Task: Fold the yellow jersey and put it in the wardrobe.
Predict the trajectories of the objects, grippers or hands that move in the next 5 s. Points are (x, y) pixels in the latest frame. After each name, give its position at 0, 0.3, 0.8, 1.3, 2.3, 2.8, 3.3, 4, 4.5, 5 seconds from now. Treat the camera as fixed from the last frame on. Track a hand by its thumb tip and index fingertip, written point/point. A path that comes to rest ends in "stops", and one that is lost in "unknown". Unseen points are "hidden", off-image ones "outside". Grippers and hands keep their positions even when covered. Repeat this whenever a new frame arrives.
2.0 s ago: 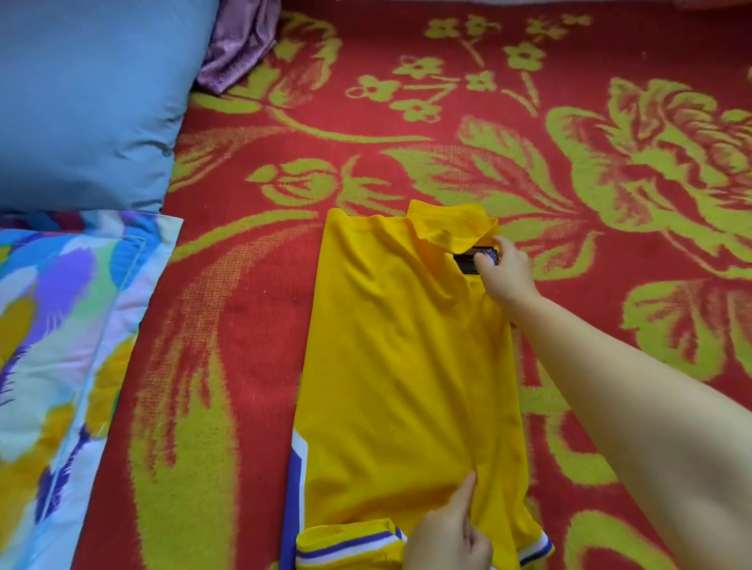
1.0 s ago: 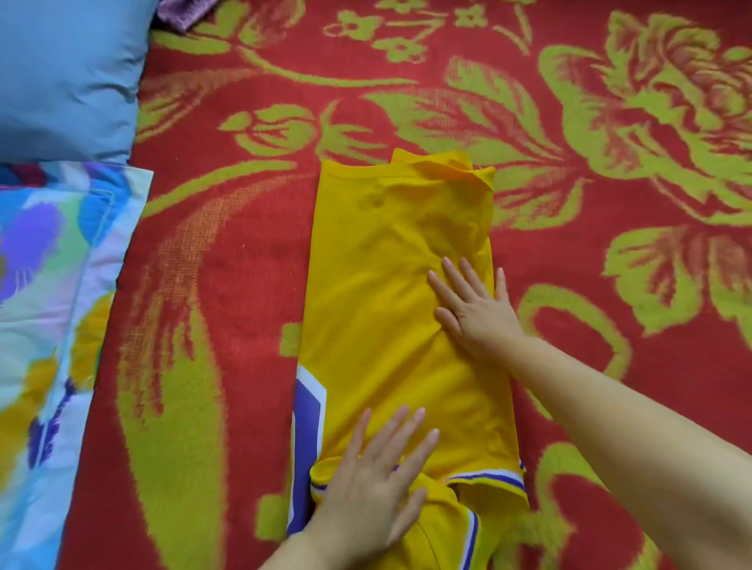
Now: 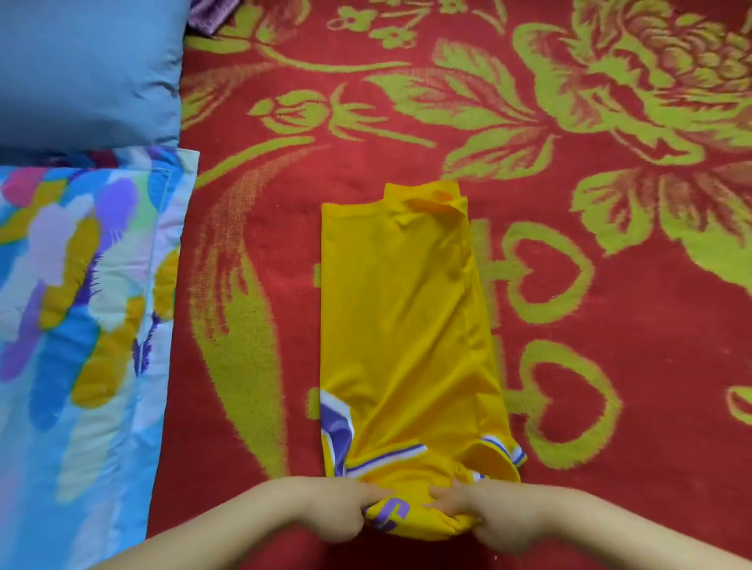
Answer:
yellow jersey with purple trim: (409, 358) (408, 345) (408, 340) (406, 339) (406, 326) (407, 325) (418, 333) (413, 333) (414, 332) (417, 295)
left hand: (350, 511)/(394, 494) (346, 382)/(359, 386) (386, 424)/(379, 382) (339, 487)/(369, 430) (382, 321)/(374, 289) (328, 365)/(328, 386) (336, 298)/(322, 304) (402, 332)/(393, 298) (402, 420)/(406, 346) (362, 317)/(393, 278)
right hand: (476, 520)/(420, 499) (452, 369)/(444, 345) (443, 428)/(441, 396) (483, 446)/(428, 405) (421, 304)/(422, 274) (479, 339)/(487, 355) (492, 277)/(508, 281) (415, 326)/(416, 294) (455, 421)/(432, 356) (467, 305)/(432, 273)

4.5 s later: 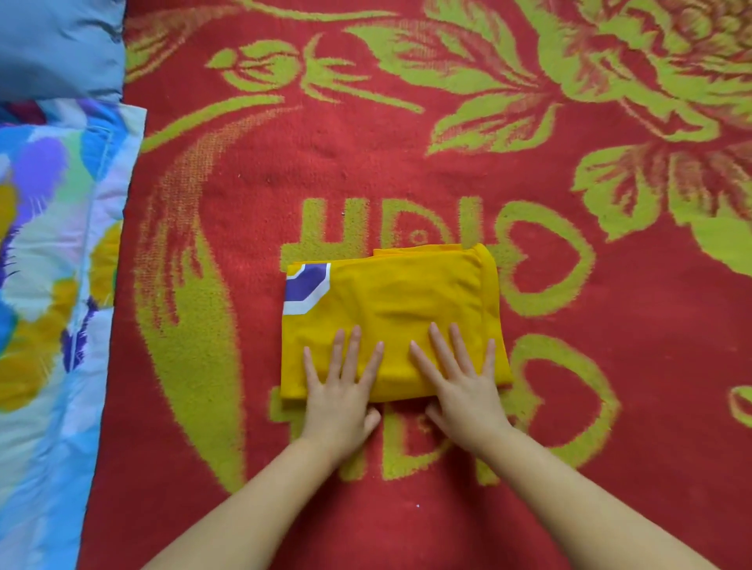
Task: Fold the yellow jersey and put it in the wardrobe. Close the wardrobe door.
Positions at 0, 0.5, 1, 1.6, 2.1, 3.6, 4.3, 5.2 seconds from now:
yellow jersey with purple trim: (394, 323) (395, 282) (415, 257) hidden hidden outside hidden hidden
left hand: (378, 421)/(384, 340) (331, 307)/(369, 263) (235, 291)/(336, 148) unknown
right hand: (436, 423)/(413, 351) (453, 295)/(414, 258) (536, 237)/(440, 133) unknown

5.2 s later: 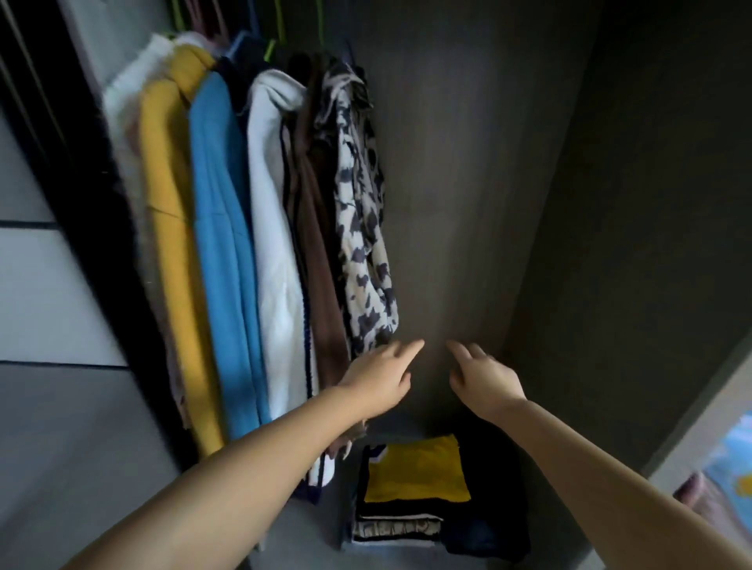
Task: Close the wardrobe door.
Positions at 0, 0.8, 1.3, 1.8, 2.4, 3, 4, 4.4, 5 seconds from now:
grey sliding wardrobe door: (65, 364) (65, 364) outside (6, 216) (67, 233) (213, 211) (423, 212) (458, 214) (452, 216)
left hand: (409, 367)/(422, 332) (69, 351)/(96, 305) outside (7, 241)/outside (93, 246)/(62, 156) (288, 256)/(306, 165) (613, 259)/(678, 174) (670, 260)/(745, 175) (678, 251)/(745, 165)
right hand: (451, 370)/(450, 340) (155, 364)/(152, 326) outside (60, 326)/(62, 274) (140, 320)/(136, 272) (288, 294)/(346, 275) (579, 285)/(642, 287) (630, 293)/(685, 293) (638, 306)/(684, 293)

